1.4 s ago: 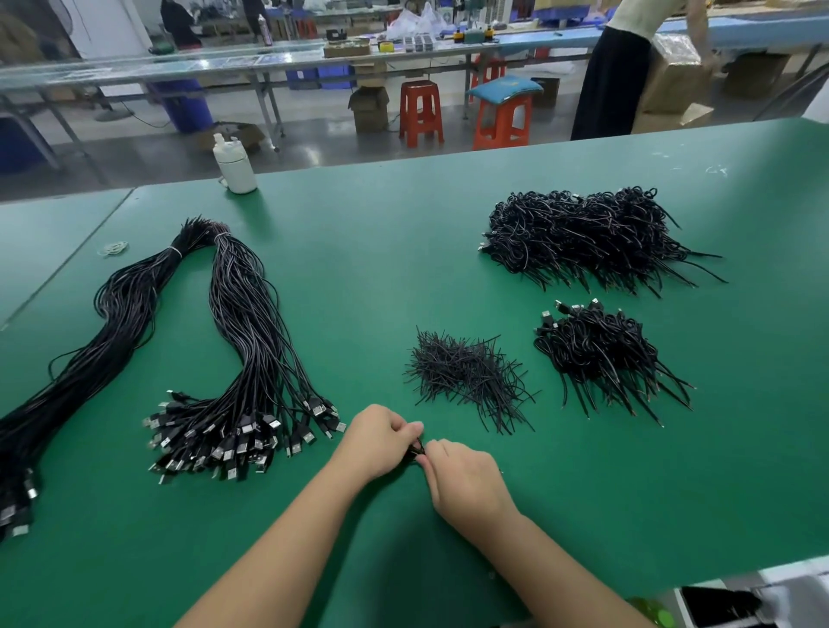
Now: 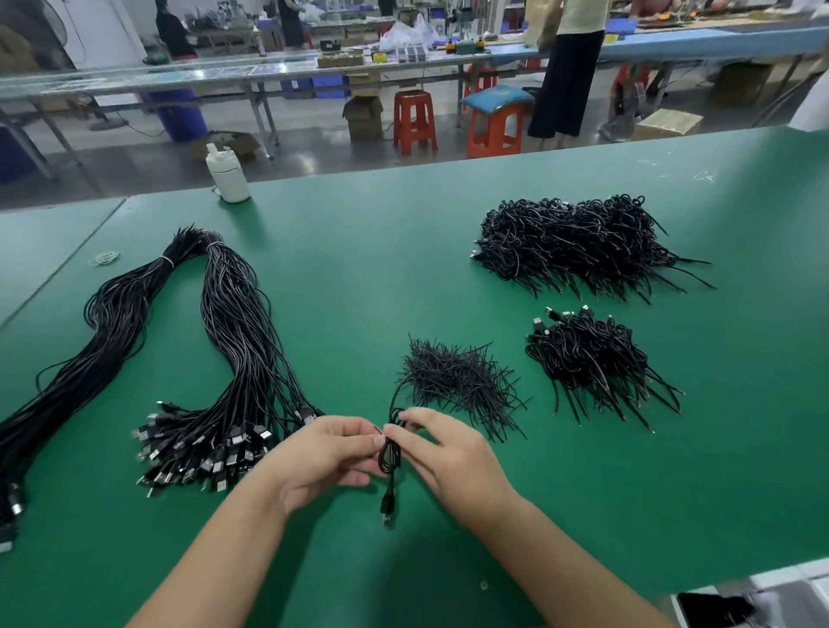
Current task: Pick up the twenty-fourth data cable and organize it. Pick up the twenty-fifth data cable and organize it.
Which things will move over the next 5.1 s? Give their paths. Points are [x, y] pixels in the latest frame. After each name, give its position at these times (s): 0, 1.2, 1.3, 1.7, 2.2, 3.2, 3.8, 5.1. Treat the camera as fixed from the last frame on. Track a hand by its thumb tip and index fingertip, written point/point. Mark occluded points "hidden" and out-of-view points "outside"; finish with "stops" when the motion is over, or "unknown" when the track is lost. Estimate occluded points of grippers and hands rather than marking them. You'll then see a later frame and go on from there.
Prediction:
black USB data cable: [390, 453] [394, 408] [396, 421] [400, 411] [404, 414] [537, 345] [525, 357] [525, 359]
black twist tie: [382, 435] [389, 402] [395, 408] [387, 393] [399, 409] hidden hidden hidden
left hand: [389, 443]/[386, 444] [383, 405]/[381, 410] [388, 409]/[388, 414] [383, 401]/[383, 409] [386, 410]/[388, 416] [340, 427]/[340, 419] [325, 446]/[330, 424] [300, 418]/[325, 403]
right hand: [403, 444]/[391, 424] [393, 394]/[402, 425] [399, 391]/[399, 422] [405, 412]/[386, 396] [402, 397]/[396, 424] [533, 353]/[557, 369] [539, 367]/[539, 360] [387, 429]/[383, 426]

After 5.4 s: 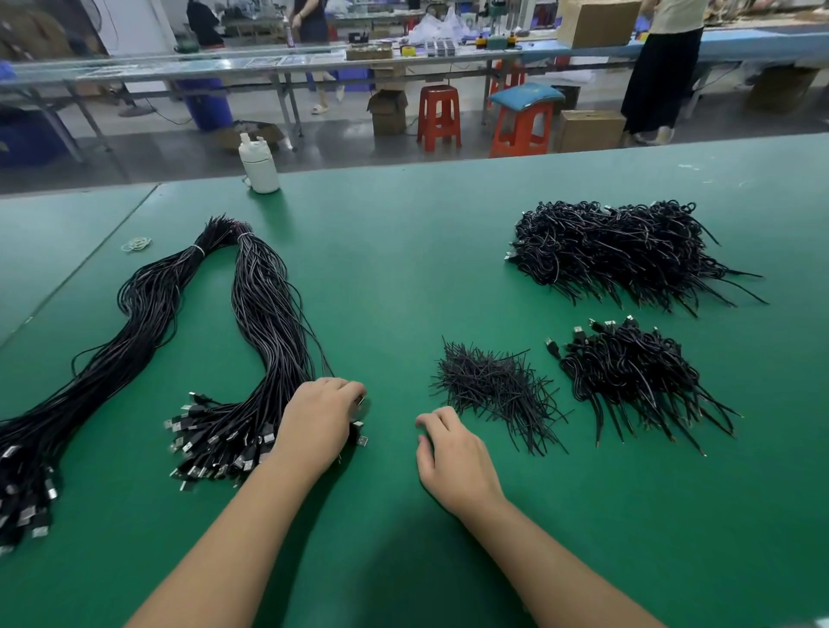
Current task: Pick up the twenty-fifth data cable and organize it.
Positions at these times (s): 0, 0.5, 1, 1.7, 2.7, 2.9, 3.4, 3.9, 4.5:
black USB data cable: [332, 375] [360, 387] [414, 422] [399, 402] [376, 407] [380, 411] [352, 402] [365, 436] [342, 393]
left hand: [342, 410]/[359, 396] [394, 410]/[412, 406] [397, 390]/[409, 390] [357, 333]/[391, 337] [372, 422]/[396, 431] [381, 432]/[385, 450] [341, 402]/[366, 393] [367, 426]/[377, 469] [333, 351]/[377, 354]
right hand: [422, 437]/[417, 427] [415, 437]/[414, 417] [411, 440]/[402, 436] [422, 429]/[417, 472] [368, 415]/[374, 407] [365, 417]/[355, 416] [375, 403]/[368, 424] [396, 392]/[407, 428] [394, 402]/[420, 441]

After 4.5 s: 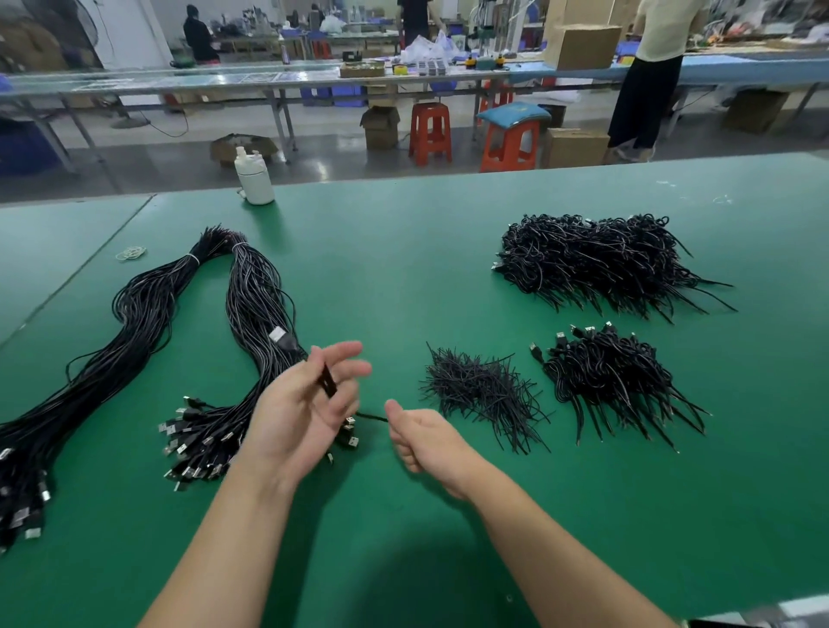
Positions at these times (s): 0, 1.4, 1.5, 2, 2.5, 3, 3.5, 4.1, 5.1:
black USB data cable: [334, 391] [387, 424] [394, 424] [410, 437] [414, 404] [420, 417] [483, 408] [457, 420] [455, 427]
black twist tie: hidden hidden hidden hidden hidden hidden [442, 404] [417, 416] [449, 424]
left hand: [326, 351]/[368, 354] [387, 378]/[412, 396] [400, 389]/[427, 415] [429, 413]/[445, 446] [414, 389]/[412, 403] [436, 409]/[432, 421] [445, 398]/[434, 390] [401, 418]/[410, 417] [444, 428]/[461, 429]
right hand: [384, 401]/[408, 437] [384, 452]/[379, 419] [385, 453]/[382, 405] [395, 466]/[398, 447] [416, 414]/[417, 407] [424, 437]/[411, 434] [475, 417]/[474, 442] [458, 433]/[451, 451] [459, 431]/[458, 451]

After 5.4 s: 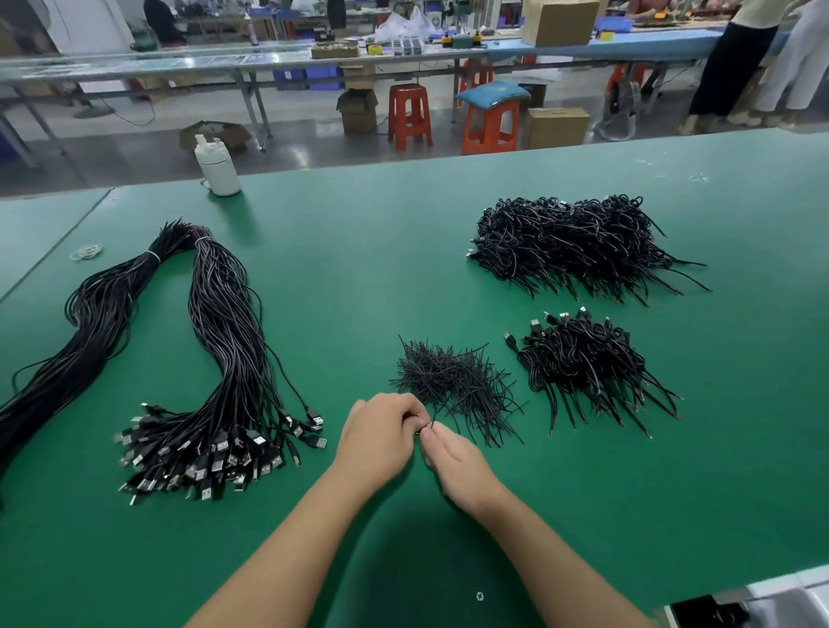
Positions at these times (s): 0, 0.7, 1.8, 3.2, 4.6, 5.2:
black USB data cable: [424, 429] [395, 442] [384, 415] [412, 426] [417, 425] [539, 343]
black twist tie: [429, 423] [397, 440] [375, 411] [398, 415] [411, 410] hidden
left hand: [415, 416]/[425, 423] [400, 414]/[391, 443] [373, 411]/[370, 414] [391, 422]/[393, 425] [387, 410]/[401, 409] [325, 438]/[324, 427]
right hand: [421, 432]/[430, 457] [394, 451]/[409, 459] [427, 382]/[400, 401] [405, 401]/[401, 396] [409, 400]/[423, 442] [549, 350]/[566, 329]

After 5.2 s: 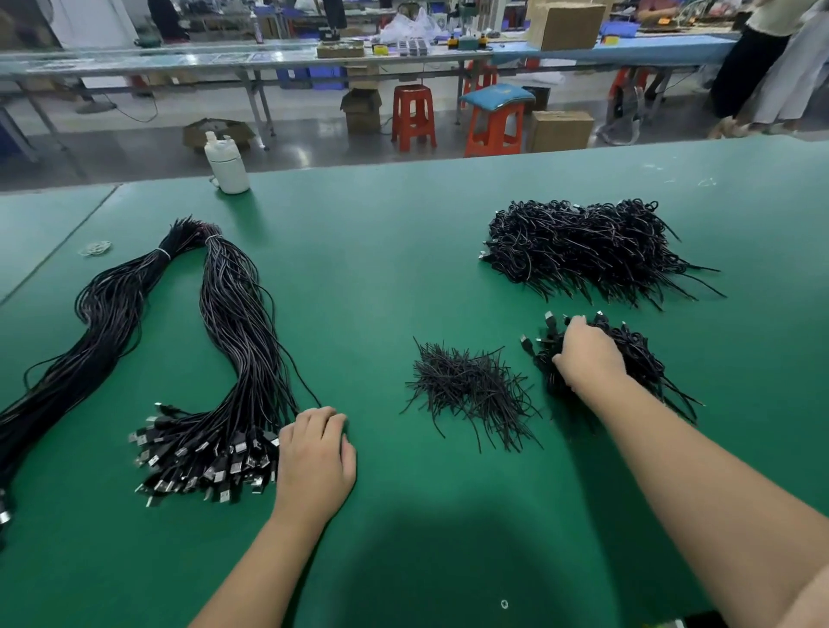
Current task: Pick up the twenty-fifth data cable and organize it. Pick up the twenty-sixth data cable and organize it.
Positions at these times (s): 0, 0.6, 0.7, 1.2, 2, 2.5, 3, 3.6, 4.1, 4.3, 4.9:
black USB data cable: [311, 394] [298, 390] [291, 384] [391, 386] [382, 435] [364, 460] [346, 424] [371, 425] [392, 440] [402, 446] [405, 421]
left hand: [343, 440]/[341, 429] [327, 419]/[340, 413] [326, 412]/[336, 409] [363, 338]/[375, 335] [392, 449]/[397, 493] [356, 397]/[371, 428] [317, 344]/[344, 359] [371, 388]/[394, 411] [391, 387]/[412, 415] [413, 408]/[436, 440] [423, 415]/[403, 451]
right hand: [567, 355]/[584, 333] [472, 368]/[471, 372] [458, 377]/[455, 381] [396, 401]/[384, 425] [391, 400]/[400, 435] [394, 426]/[402, 462] [383, 428]/[390, 461] [385, 431]/[378, 401] [377, 467]/[385, 403] [382, 470]/[396, 451] [421, 449]/[412, 448]

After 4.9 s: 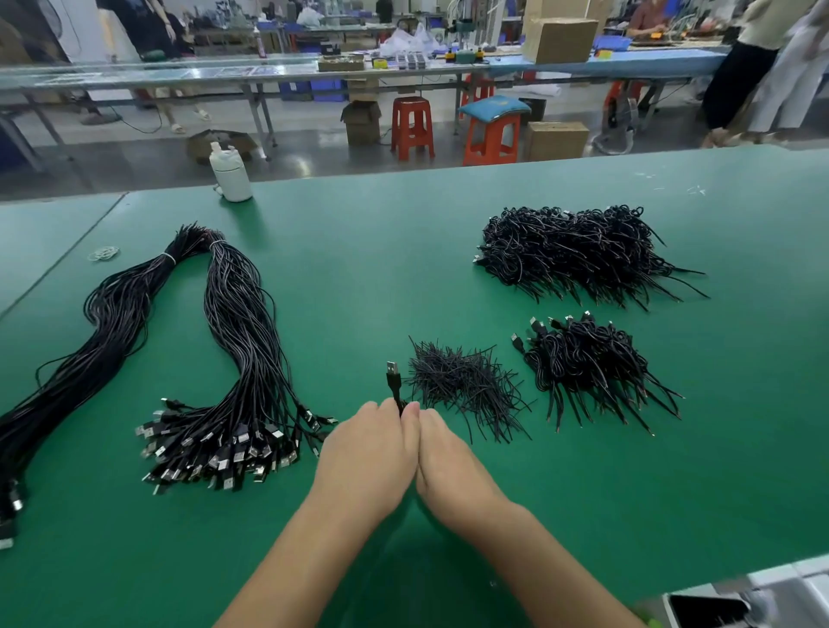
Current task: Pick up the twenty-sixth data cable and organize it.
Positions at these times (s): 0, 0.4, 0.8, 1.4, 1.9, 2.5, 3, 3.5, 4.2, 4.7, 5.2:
black USB data cable: [399, 407] [397, 423] [398, 410] [448, 401] [443, 404] [420, 416] [418, 416] [423, 434] [396, 449] [398, 451] [379, 416]
black twist tie: hidden hidden hidden hidden [407, 398] [406, 421] [416, 424] [428, 426] [400, 443] [397, 445] [369, 408]
left hand: [416, 402]/[397, 436] [427, 416]/[391, 427] [419, 409]/[407, 427] [409, 396]/[400, 403] [411, 398]/[397, 399] [401, 422]/[407, 419] [411, 448]/[411, 447] [413, 421]/[420, 428] [396, 423]/[389, 453] [386, 447]/[390, 458] [365, 415]/[365, 422]
right hand: [414, 436]/[406, 435] [413, 441]/[405, 451] [407, 428]/[388, 399] [447, 413]/[448, 437] [443, 415]/[444, 437] [422, 426]/[426, 444] [422, 427]/[427, 447] [423, 432]/[425, 453] [399, 455]/[415, 464] [397, 457]/[407, 460] [420, 428]/[388, 394]

